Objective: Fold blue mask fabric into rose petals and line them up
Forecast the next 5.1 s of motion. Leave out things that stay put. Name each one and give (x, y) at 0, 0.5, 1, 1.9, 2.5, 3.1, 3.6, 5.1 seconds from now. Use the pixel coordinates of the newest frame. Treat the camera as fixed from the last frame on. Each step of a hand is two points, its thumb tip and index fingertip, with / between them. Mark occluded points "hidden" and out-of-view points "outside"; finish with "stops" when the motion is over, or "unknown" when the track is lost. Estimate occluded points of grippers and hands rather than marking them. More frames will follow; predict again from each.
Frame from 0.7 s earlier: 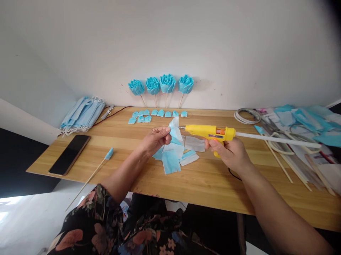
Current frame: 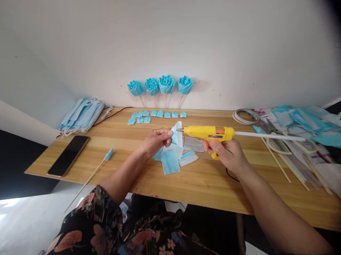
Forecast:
folded blue mask fabric petal: (177, 133) (177, 134) (175, 131) (176, 133) (177, 134) (175, 131) (170, 124) (169, 123)
left hand: (174, 131)/(169, 142) (174, 131)/(169, 142) (172, 129)/(167, 139) (174, 130)/(168, 141) (175, 132)/(169, 142) (171, 129)/(166, 139) (168, 124)/(161, 136) (166, 123)/(159, 135)

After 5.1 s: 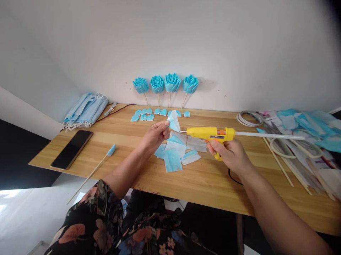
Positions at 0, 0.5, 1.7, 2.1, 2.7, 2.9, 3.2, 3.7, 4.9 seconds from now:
yellow hot glue gun: (213, 134) (213, 132) (244, 137) stops
folded blue mask fabric petal: (174, 121) (170, 119) (183, 132) (184, 132) (184, 134) (185, 134) (185, 133) (183, 134) (187, 134)
left hand: (171, 121)/(163, 133) (168, 119)/(161, 129) (179, 130)/(172, 140) (182, 131)/(176, 139) (184, 133)/(178, 140) (185, 135)/(180, 140) (185, 135)/(180, 140) (183, 133)/(179, 139) (188, 138)/(182, 143)
right hand: (210, 140)/(213, 154) (208, 137)/(202, 141) (217, 130)/(210, 123) (197, 124)/(187, 129) (187, 139)/(184, 134) (184, 141)/(187, 137) (184, 141)/(187, 138) (188, 138)/(189, 137) (186, 137)/(187, 140)

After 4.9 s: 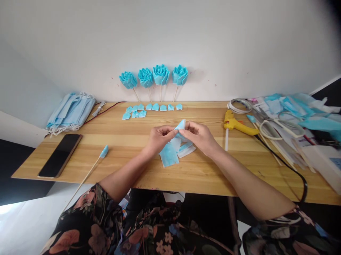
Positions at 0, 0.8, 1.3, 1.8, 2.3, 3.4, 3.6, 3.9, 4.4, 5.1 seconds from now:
folded blue mask fabric petal: (181, 127) (183, 129) (182, 130) (182, 135) (182, 135) (181, 129) (180, 130) (175, 128) stops
left hand: (181, 131)/(176, 136) (178, 126)/(173, 136) (183, 133)/(175, 137) (184, 134)/(177, 140) (182, 134)/(176, 138) (180, 128)/(176, 132) (181, 131)/(175, 135) (176, 126)/(169, 133) (173, 125)/(168, 132) (173, 125)/(165, 133)
right hand: (179, 130)/(181, 133) (181, 129)/(185, 132) (179, 130)/(180, 133) (181, 131)/(184, 134) (186, 125)/(181, 126) (180, 130)/(188, 137) (179, 131)/(187, 138) (181, 133)/(178, 125) (189, 122)/(189, 124) (199, 113)/(197, 133)

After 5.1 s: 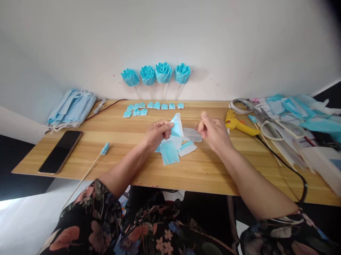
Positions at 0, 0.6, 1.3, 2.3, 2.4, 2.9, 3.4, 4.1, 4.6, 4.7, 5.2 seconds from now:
folded blue mask fabric petal: (176, 125) (175, 123) (176, 124) (185, 134) (186, 134) (184, 133) (181, 128) (175, 125) (174, 122) stops
left hand: (175, 123)/(167, 131) (174, 120)/(165, 129) (174, 121)/(165, 130) (185, 134)/(178, 138) (185, 134)/(179, 139) (184, 132)/(177, 137) (182, 128)/(174, 134) (175, 123)/(169, 131) (174, 122)/(169, 129) stops
right hand: (201, 112)/(198, 131) (192, 118)/(187, 119) (195, 118)/(187, 125) (180, 131)/(180, 114) (180, 129)/(181, 114) (193, 118)/(188, 108) (187, 124)/(184, 109) (187, 123)/(185, 113) (196, 117)/(190, 113) (197, 118)/(191, 111) (187, 124)/(187, 113)

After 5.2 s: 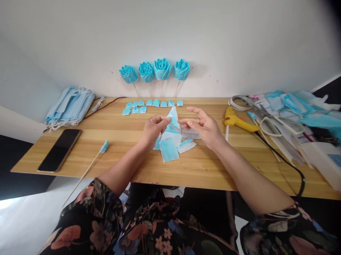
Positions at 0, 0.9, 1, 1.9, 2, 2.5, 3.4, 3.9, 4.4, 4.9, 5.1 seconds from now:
right hand: (186, 120)/(186, 110) (200, 112)/(200, 131) (194, 114)/(193, 128) (188, 127)/(194, 141) (185, 138)/(195, 152) (165, 196)/(170, 198) (167, 179)/(169, 184) (167, 180)/(163, 178) (156, 180)/(155, 177) (158, 185)/(153, 185) unknown

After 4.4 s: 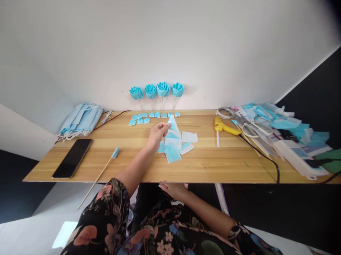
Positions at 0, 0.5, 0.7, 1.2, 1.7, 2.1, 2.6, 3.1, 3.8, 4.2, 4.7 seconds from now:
folded blue mask fabric petal: (173, 124) (174, 123) (174, 123) (175, 125) (175, 125) (177, 126) (178, 128) (188, 134) (193, 117) (183, 125) (182, 129)
left hand: (173, 123)/(167, 130) (173, 123)/(167, 131) (173, 123)/(167, 131) (174, 124)/(168, 132) (175, 124)/(170, 131) (177, 126)/(174, 131) (179, 127)/(175, 132) (175, 122)/(182, 126) (173, 111)/(171, 110) (184, 126)/(179, 131) (183, 130)/(177, 134)
right hand: (161, 185)/(159, 182) (162, 190)/(158, 191) unknown

